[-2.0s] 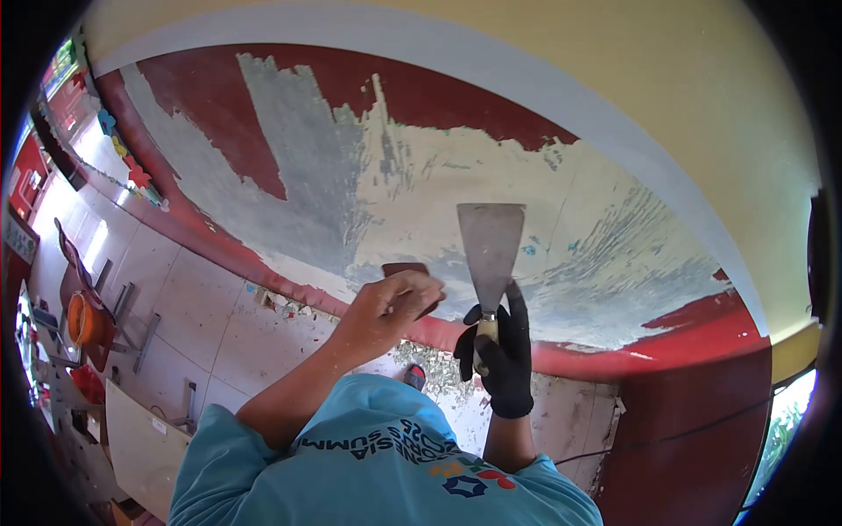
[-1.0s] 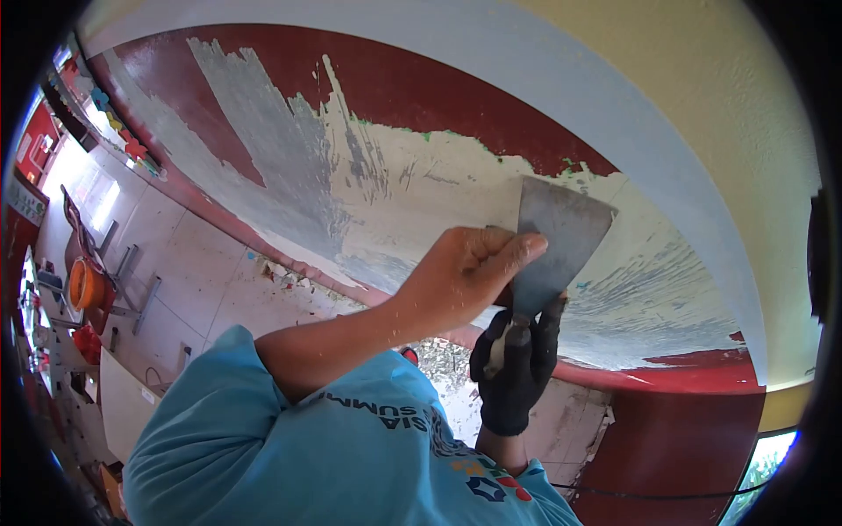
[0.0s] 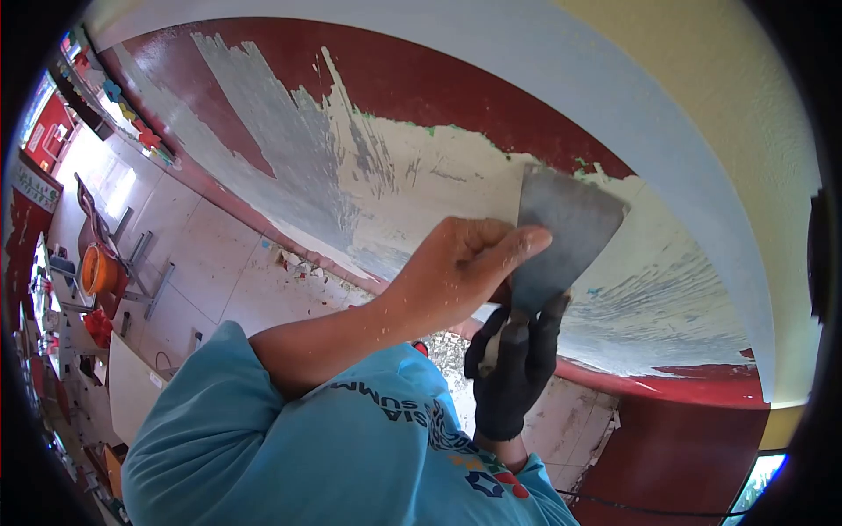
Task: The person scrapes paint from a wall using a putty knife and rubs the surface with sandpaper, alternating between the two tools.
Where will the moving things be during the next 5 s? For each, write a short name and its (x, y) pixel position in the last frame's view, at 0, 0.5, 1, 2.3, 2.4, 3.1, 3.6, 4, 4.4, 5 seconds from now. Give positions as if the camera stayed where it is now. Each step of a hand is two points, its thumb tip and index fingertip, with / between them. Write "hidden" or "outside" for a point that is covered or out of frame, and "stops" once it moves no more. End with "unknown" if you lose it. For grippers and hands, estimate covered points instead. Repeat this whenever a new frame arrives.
metal putty knife: (550, 256) (536, 257) (527, 250) (512, 227) (509, 236) (504, 233) (484, 209) (480, 225) (484, 225) (457, 221)
reddish-brown sandpaper: (501, 291) (488, 289) (477, 285) (457, 267) (453, 273) (450, 271) (427, 248) (419, 260) (424, 256) (400, 260)
left hand: (530, 244)/(516, 279) (515, 229)/(520, 260) (503, 223)/(506, 261) (480, 206)/(490, 255) (475, 194)/(487, 249) (470, 215)/(478, 258) (445, 197)/(459, 240) (442, 192)/(442, 246) (446, 196)/(457, 244) (414, 194)/(433, 227)
right hand: (519, 332)/(550, 281) (508, 328)/(537, 278) (496, 326)/(527, 276) (484, 315)/(525, 263) (483, 312)/(527, 262) (475, 322)/(520, 263) (464, 309)/(504, 254) (463, 308)/(508, 258) (459, 318)/(507, 259) (426, 303)/(457, 257)

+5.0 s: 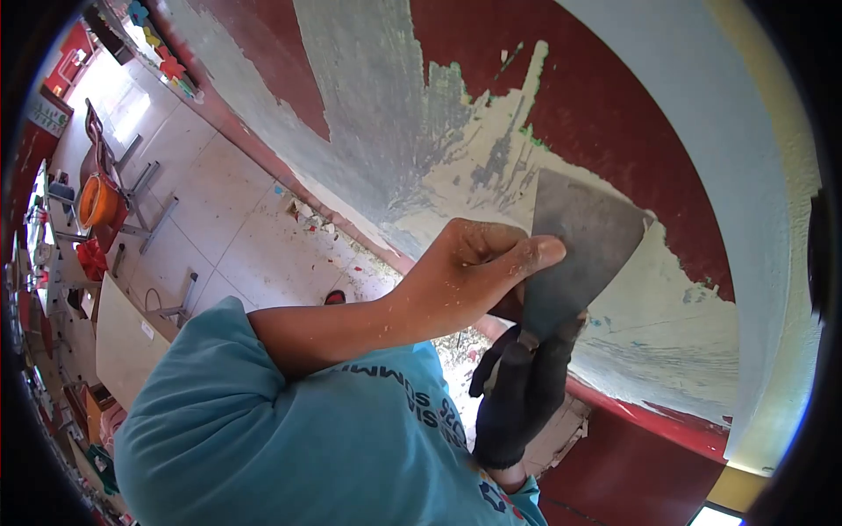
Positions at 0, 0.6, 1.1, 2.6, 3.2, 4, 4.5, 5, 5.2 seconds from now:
metal putty knife: (568, 271) (528, 248) (519, 205) (511, 225) (499, 218) (493, 244) (443, 301) (443, 325) (445, 329)
reddish-brown sandpaper: (509, 304) (471, 267) (451, 206) (447, 258) (440, 254) (448, 274) (406, 300) (412, 348) (417, 353)
left hand: (549, 242)/(546, 272) (511, 224)/(502, 236) (497, 190)/(482, 200) (493, 193)/(484, 241) (473, 188)/(462, 255) (462, 202)/(461, 254) (410, 304)/(419, 254) (387, 362)/(382, 358) (402, 425)/(401, 426)
right hand: (510, 340)/(546, 296) (468, 306)/(522, 267) (450, 268)/(504, 228) (477, 293)/(526, 250) (479, 302)/(513, 261) (479, 301)/(498, 260) (420, 340)/(427, 327) (422, 363)/(429, 356) (428, 370)/(435, 363)

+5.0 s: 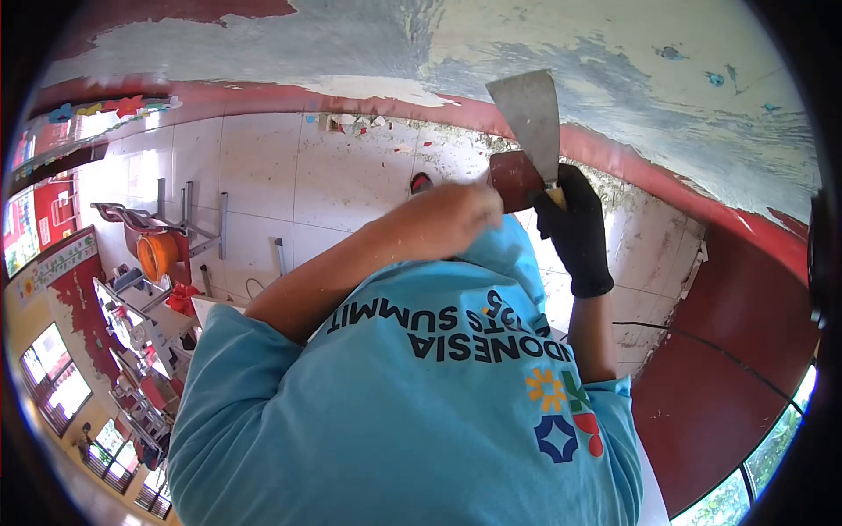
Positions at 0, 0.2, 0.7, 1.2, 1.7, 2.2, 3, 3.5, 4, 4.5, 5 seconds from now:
metal putty knife: (538, 138) (543, 141) (568, 119) (582, 113) (583, 116) (593, 117) (629, 150) (624, 140) (603, 117) (568, 74) (589, 104)
reddish-brown sandpaper: (514, 179) (523, 182) (561, 174) (571, 164) (576, 163) (583, 165) (613, 190) (611, 180) (598, 170) (578, 139) (584, 158)
left hand: (491, 208)/(484, 205) (537, 282)/(536, 284) (578, 287)/(574, 284) (523, 255)/(522, 244) (519, 239)/(520, 231) (586, 298)/(587, 298) (603, 330)/(596, 323) (601, 327)/(595, 317) (587, 299)/(584, 288) (601, 290)/(599, 283) (487, 230)/(490, 218)
right hand: (533, 193)/(538, 183) (544, 199)/(549, 188) (582, 181)/(585, 165) (590, 169)/(594, 152) (594, 168)/(595, 149) (601, 174)/(604, 153) (628, 197)/(631, 183) (626, 189)/(630, 174) (619, 180)/(619, 159) (597, 146)/(596, 115) (602, 163)/(607, 144)

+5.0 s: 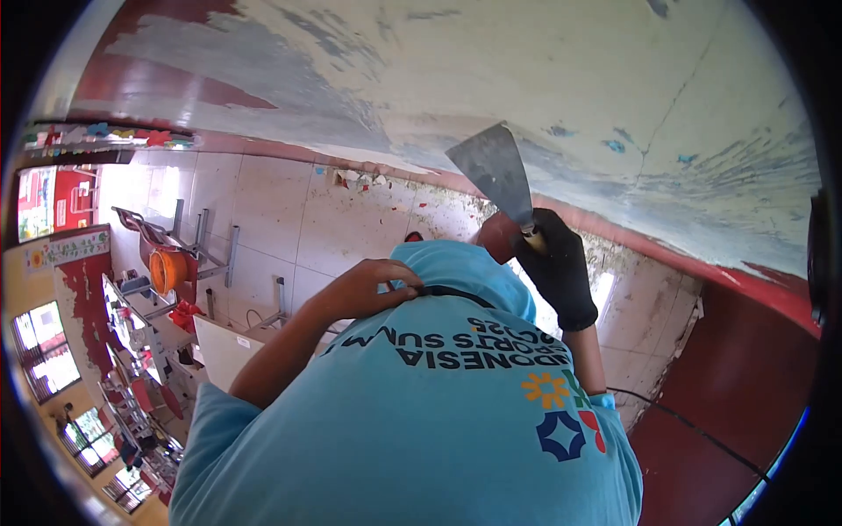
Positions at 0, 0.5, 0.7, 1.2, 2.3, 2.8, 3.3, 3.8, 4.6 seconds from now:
metal putty knife: (505, 187) (448, 193) (439, 201) (409, 210) (344, 166) (331, 148) (332, 105) (334, 86) (324, 80)
reddish-brown sandpaper: (497, 237) (456, 238) (450, 247) (426, 251) (345, 205) (316, 183) (253, 180) (278, 148) (271, 139)
left hand: (414, 296)/(422, 285) (396, 295)/(401, 287) (388, 319)/(397, 306) (365, 368)/(368, 357) (317, 283)/(324, 274) (306, 188)/(308, 163) (246, 151)/(273, 117) (275, 68)/(282, 115) (261, 59)/(278, 110)
right hand: (514, 240)/(522, 222) (471, 239)/(474, 219) (463, 246)/(467, 228) (437, 247)/(439, 230) (358, 204)/(358, 191) (336, 195)/(343, 184) (317, 175)/(337, 126) (339, 162)/(386, 102) (329, 169)/(375, 102)

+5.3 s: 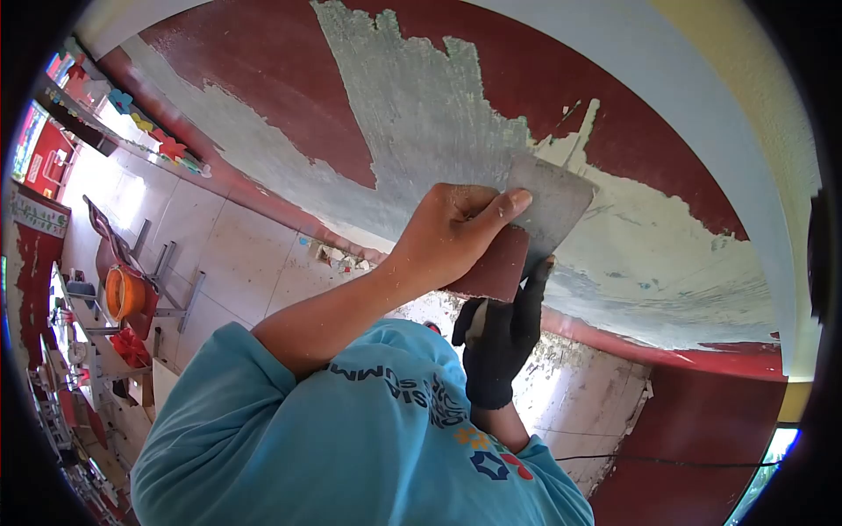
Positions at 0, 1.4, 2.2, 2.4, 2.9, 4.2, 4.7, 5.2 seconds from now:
metal putty knife: (542, 230) (553, 219) (550, 217) (543, 218) (564, 223) (573, 212) (577, 212) (566, 162)
reddish-brown sandpaper: (493, 263) (506, 251) (503, 247) (497, 249) (517, 259) (524, 253) (531, 254) (522, 217)
left hand: (523, 197)/(496, 236) (538, 184)/(498, 224) (532, 181)/(504, 226) (530, 182)/(497, 222) (552, 186)/(520, 229) (544, 179)/(533, 228) (547, 180)/(543, 225) (526, 126)/(524, 199)
right hand: (504, 292)/(541, 252) (503, 274)/(549, 239) (496, 276)/(543, 235) (471, 292)/(512, 248) (509, 294)/(541, 256) (531, 289)/(576, 253) (531, 297)/(573, 255) (533, 278)/(563, 217)

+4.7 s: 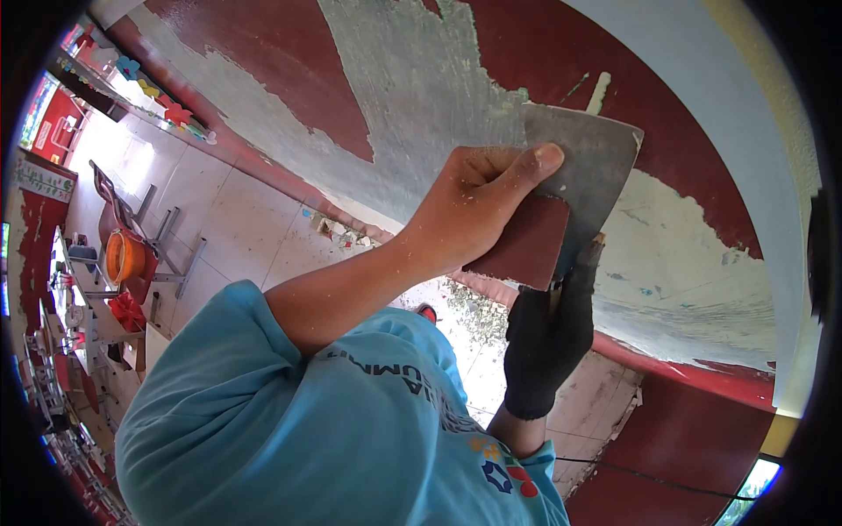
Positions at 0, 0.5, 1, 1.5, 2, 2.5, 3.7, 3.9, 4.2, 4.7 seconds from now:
metal putty knife: (581, 204) (573, 146) (561, 194) (559, 170) (550, 153) (538, 138) (529, 120) (526, 113) (518, 112) (488, 109)
reddish-brown sandpaper: (526, 243) (518, 201) (496, 238) (489, 219) (474, 206) (461, 189) (447, 171) (445, 162) (437, 165) (411, 153)
left hand: (550, 163)/(543, 214) (529, 101)/(522, 181) (521, 144)/(509, 208) (504, 121)/(502, 186) (498, 108)/(473, 189) (477, 97)/(469, 178) (470, 69)/(480, 136) (466, 63)/(478, 123) (457, 65)/(470, 124) (437, 59)/(431, 123)
right hand: (524, 289)/(574, 250) (527, 270)/(565, 208) (513, 305)/(561, 242) (501, 287)/(554, 231) (492, 297)/(530, 243) (484, 273)/(534, 214) (455, 256)/(477, 223) (461, 244)/(519, 187) (463, 242)/(521, 178) (415, 221)/(488, 169)

